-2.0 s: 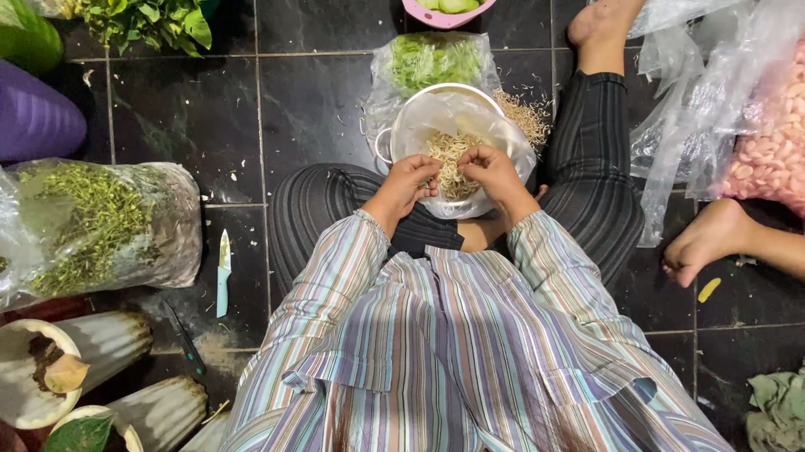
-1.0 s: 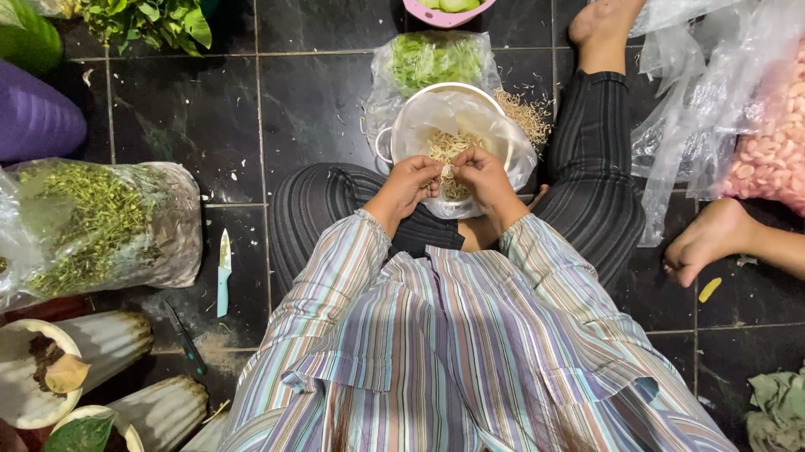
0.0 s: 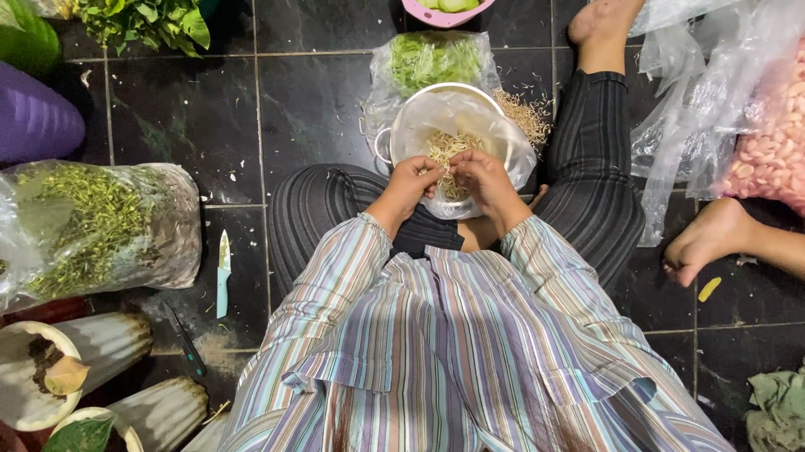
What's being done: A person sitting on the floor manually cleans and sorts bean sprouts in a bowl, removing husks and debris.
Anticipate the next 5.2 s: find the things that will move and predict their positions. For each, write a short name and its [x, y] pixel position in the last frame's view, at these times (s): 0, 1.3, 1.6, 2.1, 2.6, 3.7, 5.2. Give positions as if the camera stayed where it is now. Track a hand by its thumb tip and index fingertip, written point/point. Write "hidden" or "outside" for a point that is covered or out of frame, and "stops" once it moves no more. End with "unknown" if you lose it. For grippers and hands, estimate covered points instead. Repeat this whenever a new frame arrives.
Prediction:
small handful of bean sprouts: [424, 173] [406, 180] [414, 173] [424, 183] [412, 175] [425, 182] [421, 175]
left hand: [444, 170]/[442, 170] [413, 159]/[417, 163] [411, 152]/[417, 160] [437, 172]/[434, 170] [416, 160]/[420, 158] [432, 167]/[433, 164] [430, 183]/[436, 174]
right hand: [456, 163]/[455, 160] [442, 176]/[441, 171] [449, 173]/[450, 166] [444, 184]/[444, 177] [473, 153]/[473, 152] [443, 177]/[442, 171] [437, 172]/[443, 172]

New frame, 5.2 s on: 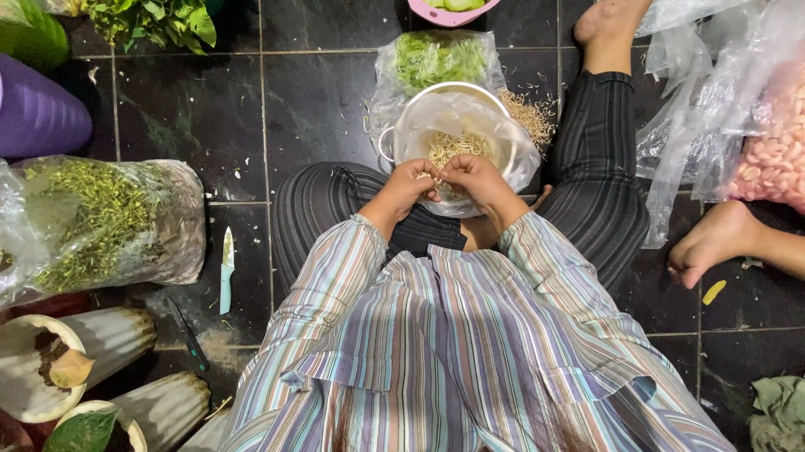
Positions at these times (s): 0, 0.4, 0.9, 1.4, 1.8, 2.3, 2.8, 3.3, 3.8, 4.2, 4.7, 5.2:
left hand: [434, 185]/[440, 176] [433, 184]/[440, 175] [417, 163]/[433, 161] [426, 160]/[427, 163] [428, 161]/[428, 164] [429, 161]/[428, 163] [430, 163]/[430, 165] [442, 174]/[441, 173] [445, 175]/[442, 173] [431, 164]/[433, 166] [429, 166]/[437, 161] [441, 170]/[440, 167]
right hand: [440, 174]/[446, 174] [444, 174]/[448, 173] [449, 180]/[451, 176] [451, 178]/[452, 172] [456, 174]/[458, 168] [467, 168]/[469, 164] [457, 177]/[462, 173] [444, 171]/[444, 166] [443, 168]/[446, 169] [463, 169]/[456, 164] [454, 175]/[453, 170] [439, 166]/[441, 160]

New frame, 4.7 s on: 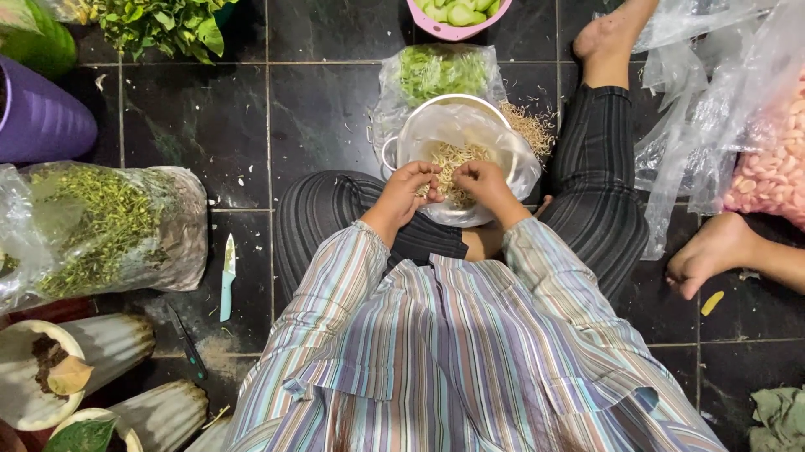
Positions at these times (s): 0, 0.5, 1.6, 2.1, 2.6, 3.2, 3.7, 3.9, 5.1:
left hand: [431, 173]/[438, 168] [442, 177]/[442, 175] [436, 174]/[434, 172] [426, 173]/[433, 168] [430, 172]/[435, 173] [447, 185]/[445, 180] [439, 176]/[435, 177] [440, 175]/[435, 177] [424, 164]/[427, 169]
right hand: [455, 182]/[454, 178] [440, 174]/[443, 168] [471, 162]/[473, 162] [463, 189]/[467, 184] [459, 189]/[466, 184] [455, 173]/[457, 177] [442, 185]/[445, 179] [441, 182]/[445, 181] [456, 177]/[458, 176]

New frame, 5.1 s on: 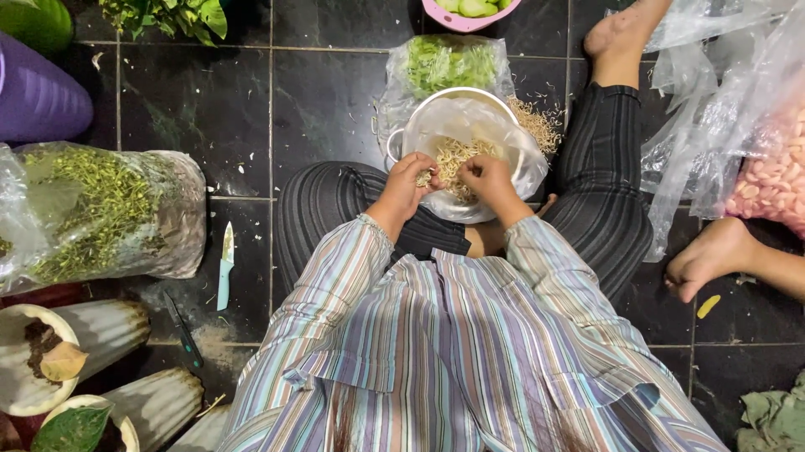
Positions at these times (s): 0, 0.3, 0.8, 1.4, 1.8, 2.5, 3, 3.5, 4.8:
left hand: [430, 158]/[434, 163] [445, 172]/[444, 169] [448, 178]/[445, 171] [431, 166]/[435, 165] [427, 159]/[433, 162] [433, 162]/[435, 165] [443, 170]/[444, 163] [450, 176]/[450, 170] [428, 165]/[433, 161]
right hand: [461, 172]/[463, 171] [461, 169]/[463, 169] [454, 170]/[455, 172] [479, 161]/[480, 155] [462, 173]/[467, 168] [463, 166]/[466, 168] [468, 170]/[466, 171] [462, 176]/[459, 177] [455, 172]/[457, 171]

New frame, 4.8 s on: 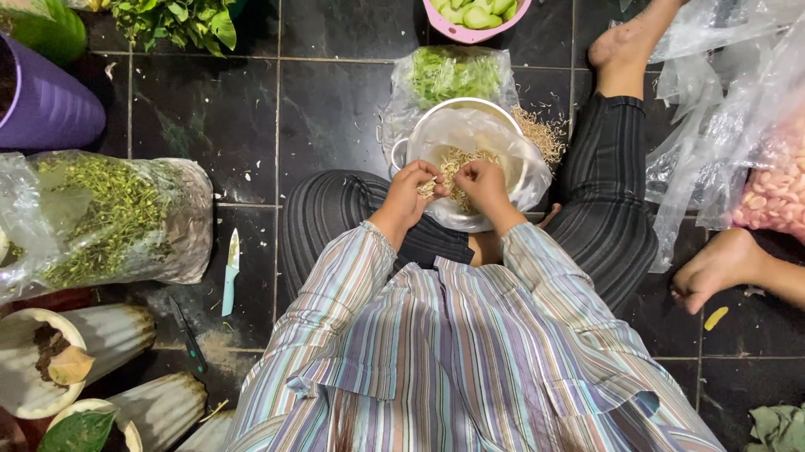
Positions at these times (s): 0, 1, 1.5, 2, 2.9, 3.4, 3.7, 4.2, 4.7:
left hand: [431, 172]/[436, 168] [451, 179]/[449, 179] [437, 173]/[441, 168] [444, 174]/[446, 170] [451, 185]/[449, 188] [446, 185]/[447, 184] [441, 176]/[445, 178] [448, 176]/[447, 180] [449, 180]/[443, 177]
right hand: [458, 179]/[459, 178] [456, 180]/[458, 179] [464, 182]/[460, 180] [465, 174]/[464, 170] [458, 186]/[455, 177] [481, 170]/[483, 167] [469, 191]/[470, 182] [465, 187]/[468, 182] [452, 193]/[456, 189]

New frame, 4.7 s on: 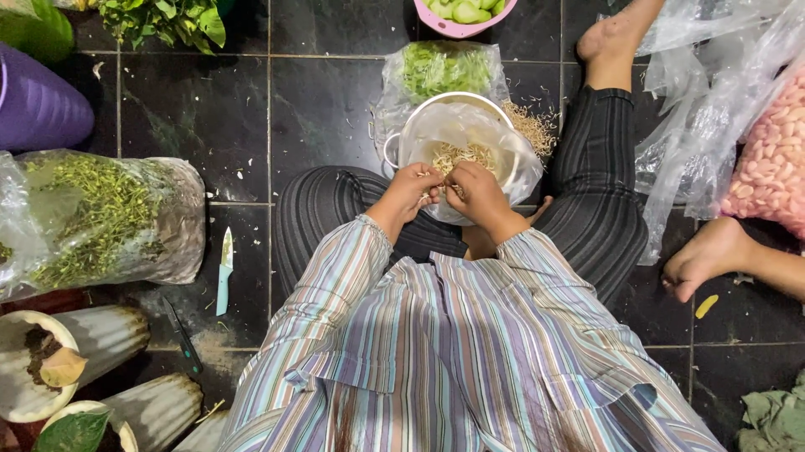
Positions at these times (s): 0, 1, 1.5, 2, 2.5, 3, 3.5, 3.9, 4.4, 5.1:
small handful of bean sprouts: [431, 192] [422, 185] [421, 188] [430, 182] [428, 183] [420, 184] [421, 186] [422, 178] stops
left hand: [443, 177]/[437, 174] [432, 169]/[433, 160] [432, 171]/[434, 166] [440, 171]/[438, 169] [445, 177]/[444, 175] [429, 165]/[430, 166] [430, 170]/[433, 166] [441, 173]/[440, 170] [441, 175]/[440, 170] [441, 181]/[440, 175]
right hand: [446, 189]/[450, 185] [466, 163]/[462, 157] [450, 158]/[456, 158] [445, 180]/[446, 174] [448, 173]/[448, 171] [473, 162]/[475, 153] [449, 172]/[449, 167] [446, 180]/[448, 176] [444, 183]/[446, 182] [445, 172]/[446, 177]

